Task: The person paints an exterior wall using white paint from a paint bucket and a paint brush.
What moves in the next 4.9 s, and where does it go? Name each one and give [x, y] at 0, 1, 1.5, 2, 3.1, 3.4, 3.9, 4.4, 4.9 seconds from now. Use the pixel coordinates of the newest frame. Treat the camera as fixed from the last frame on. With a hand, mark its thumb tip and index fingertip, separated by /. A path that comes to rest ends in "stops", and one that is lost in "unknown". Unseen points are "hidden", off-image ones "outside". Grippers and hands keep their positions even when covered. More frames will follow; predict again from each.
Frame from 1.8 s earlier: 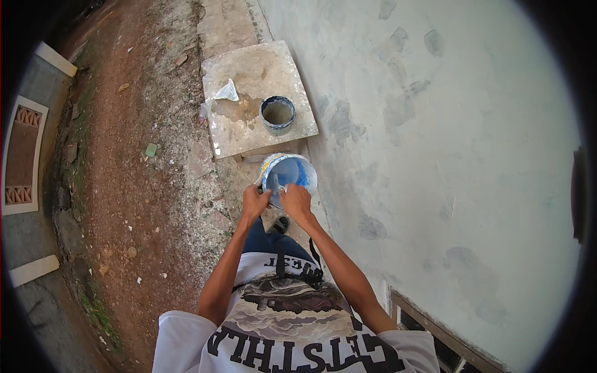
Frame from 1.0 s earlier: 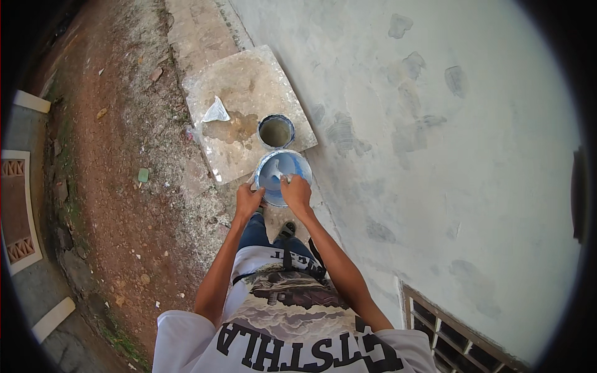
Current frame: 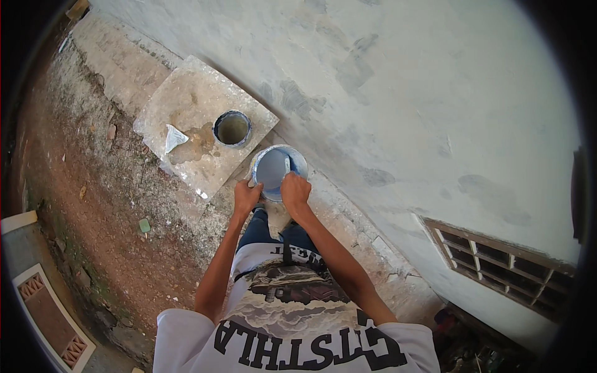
blue and white paint bucket: [278, 171] [325, 213] [324, 222] [318, 233] [367, 249] [369, 250] [364, 252] [339, 245] [320, 226]
paint brush: [287, 168] [334, 208] [327, 218] [320, 237] [368, 255] [382, 253] [362, 261] [344, 246] [337, 228]
left hand: [260, 184]/[257, 181] [313, 230]/[306, 223] [314, 240]/[306, 233] [308, 250]/[302, 245] [357, 263]/[353, 261] [359, 266]/[356, 262] [357, 267]/[347, 261] [328, 262]/[322, 256] [309, 245]/[306, 239]
right hand: [284, 178]/[289, 181] [335, 220]/[341, 219] [330, 229]/[336, 228] [324, 245]/[329, 244] [376, 257]/[376, 254] [390, 258]/[391, 253] [368, 262]/[368, 259] [363, 253]/[358, 253] [358, 241]/[354, 243]

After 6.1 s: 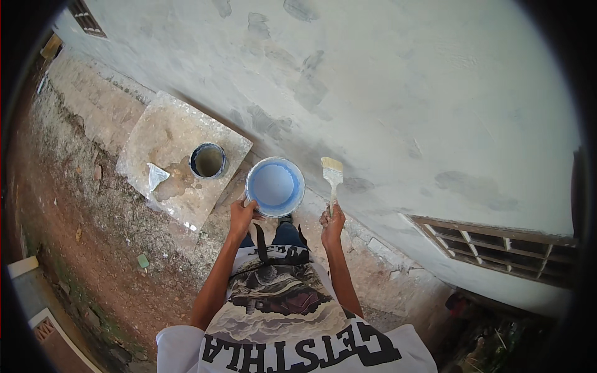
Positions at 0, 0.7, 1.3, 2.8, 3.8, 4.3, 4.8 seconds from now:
blue and white paint bucket: [275, 186] [252, 186] [245, 189] [262, 188] [255, 190] [252, 189] [249, 189]
paint brush: [333, 180] [334, 176] [336, 180] [292, 197] [344, 169] [338, 186] [261, 199]
left hand: [255, 201]/[255, 197] [230, 201]/[233, 196] [225, 204]/[227, 199] [240, 196]/[240, 192] [233, 202]/[234, 197] [230, 201]/[231, 197] [228, 200]/[227, 199]
right hand: [336, 202]/[329, 203] [337, 189]/[327, 189] [339, 195]/[330, 195] [305, 232]/[316, 222] [356, 181]/[363, 184] [350, 206]/[354, 209] [270, 208]/[277, 210]

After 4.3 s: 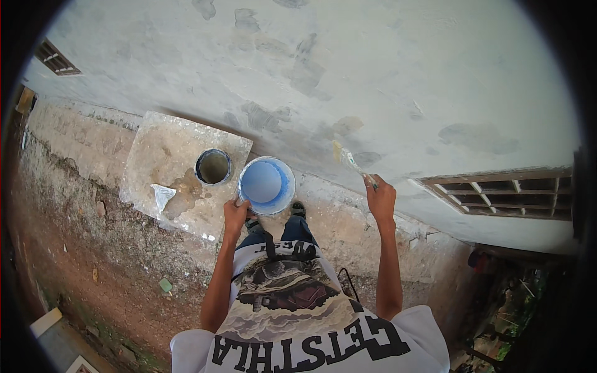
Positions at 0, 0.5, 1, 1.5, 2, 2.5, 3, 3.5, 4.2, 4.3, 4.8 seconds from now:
blue and white paint bucket: [267, 185] [263, 185] [273, 179] [283, 177] [285, 173] [286, 172] [280, 178] [276, 178] [273, 180] [273, 179] [253, 184]
paint brush: [352, 161] [279, 192] [271, 190] [300, 189] [304, 188] [313, 186] [306, 190] [303, 195] [309, 201] [309, 201] [323, 168]
left hand: [248, 201]/[247, 197] [245, 200]/[244, 200] [255, 195]/[253, 196] [266, 192]/[265, 186] [268, 188]/[269, 185] [268, 186]/[270, 184] [263, 192]/[264, 188] [259, 191]/[261, 190] [256, 195]/[251, 186] [256, 194]/[251, 187] [240, 202]/[240, 200]
right hand: [367, 177]/[371, 180] [289, 198]/[297, 199] [284, 195]/[287, 202] [317, 206]/[314, 209] [324, 207]/[318, 213] [332, 206]/[324, 213] [325, 210]/[318, 217] [326, 211]/[321, 218] [331, 209]/[333, 218] [332, 208]/[334, 217] [330, 184]/[324, 190]

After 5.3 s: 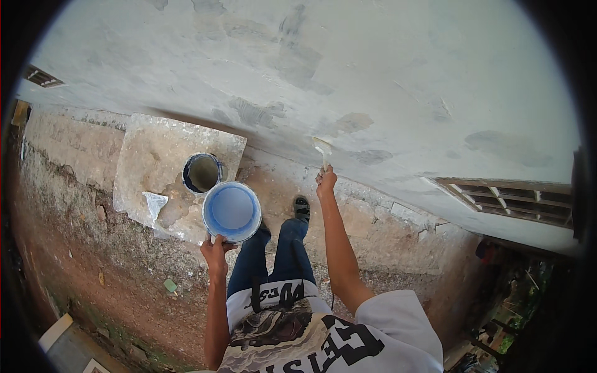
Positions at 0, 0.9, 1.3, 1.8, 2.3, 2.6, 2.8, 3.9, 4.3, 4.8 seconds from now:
blue and white paint bucket: [231, 212] [242, 206] [244, 201] [248, 196] [260, 192] [272, 198] [282, 206] [282, 220] stops
paint brush: [325, 154] [346, 161] [368, 157] [384, 143] [345, 167] [309, 199] [306, 208] [305, 155] [304, 159] [319, 152]
left hand: [222, 235]/[221, 229] [229, 229]/[231, 226] [229, 223]/[231, 220] [232, 218]/[234, 213] [245, 214]/[244, 209] [261, 218]/[259, 215] [274, 227]/[271, 225] [280, 239]/[278, 237] [286, 239]/[284, 237] [285, 237]/[281, 234]
right hand: [331, 164]/[323, 168] [354, 176]/[344, 179] [375, 180]/[365, 184] [395, 168]/[383, 171] [376, 188]/[366, 195] [343, 209]/[339, 212] [332, 215]/[334, 210] [310, 164]/[314, 162] [315, 163]/[320, 163] [333, 159]/[337, 158]

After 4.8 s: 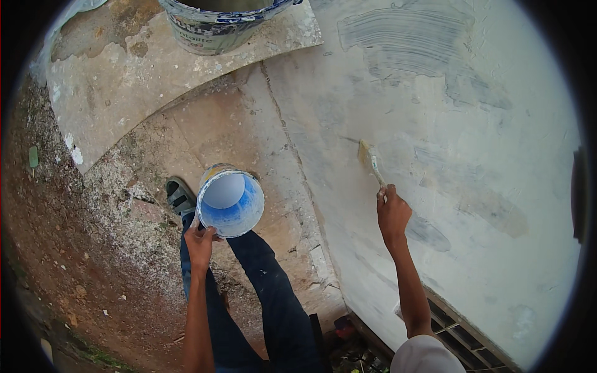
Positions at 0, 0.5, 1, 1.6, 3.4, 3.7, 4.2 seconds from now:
blue and white paint bucket: [230, 201] [229, 203] [233, 202] [243, 200] [286, 251] [287, 269] [258, 299]
paint brush: [374, 165] [390, 173] [418, 183] [454, 207] [504, 252] [515, 263] outside
left hand: [211, 228]/[207, 215] [209, 229]/[207, 220] [213, 228]/[211, 218] [220, 227]/[218, 215] [255, 282]/[248, 261] [253, 304]/[243, 279] [221, 337]/[207, 313]
right hand: [383, 191]/[388, 195] [396, 201]/[401, 206] [426, 217]/[429, 218] [457, 245]/[459, 243] [500, 281]/[501, 283] [506, 289]/[507, 288] [401, 367]/[392, 356]

